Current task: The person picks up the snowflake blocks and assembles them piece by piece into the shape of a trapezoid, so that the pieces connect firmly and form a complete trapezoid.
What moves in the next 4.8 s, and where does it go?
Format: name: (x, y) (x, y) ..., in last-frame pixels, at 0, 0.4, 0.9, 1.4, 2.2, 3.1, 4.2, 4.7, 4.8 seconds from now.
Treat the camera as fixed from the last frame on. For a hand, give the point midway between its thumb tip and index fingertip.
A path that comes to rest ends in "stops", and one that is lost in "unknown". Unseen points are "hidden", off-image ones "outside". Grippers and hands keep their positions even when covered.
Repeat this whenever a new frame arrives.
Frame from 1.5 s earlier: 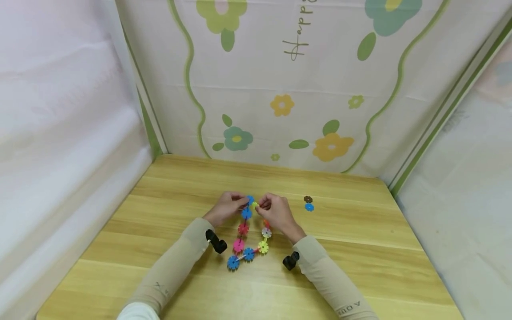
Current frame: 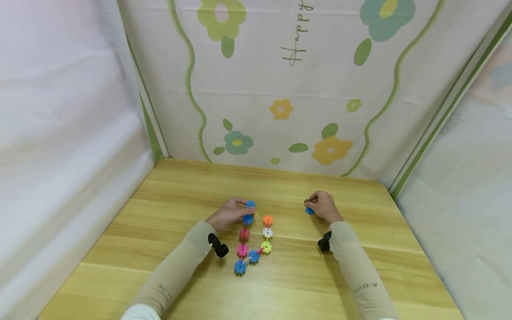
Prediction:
brown snowflake block: (307, 202) (293, 207) (264, 213) (261, 211) (260, 214) (251, 217) stops
blue snowflake block: (310, 211) (310, 211) (310, 211) (310, 211) (310, 211) (309, 212) (260, 215) stops
left hand: (252, 209) (255, 211) (255, 208) (255, 209) (257, 212) (250, 220) (251, 218) stops
right hand: (308, 204) (295, 207) (267, 213) (263, 213) (262, 214) (310, 212) (260, 218) stops

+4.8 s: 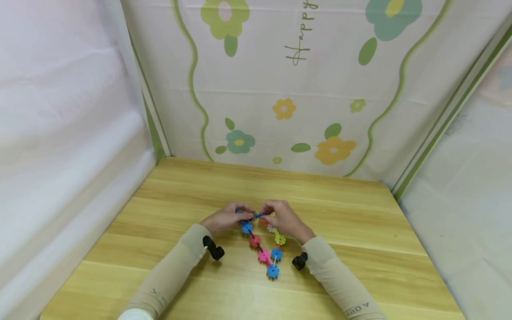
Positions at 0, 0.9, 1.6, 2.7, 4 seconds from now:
right hand: (259, 219) (264, 216) (257, 221) (258, 221) (271, 211)

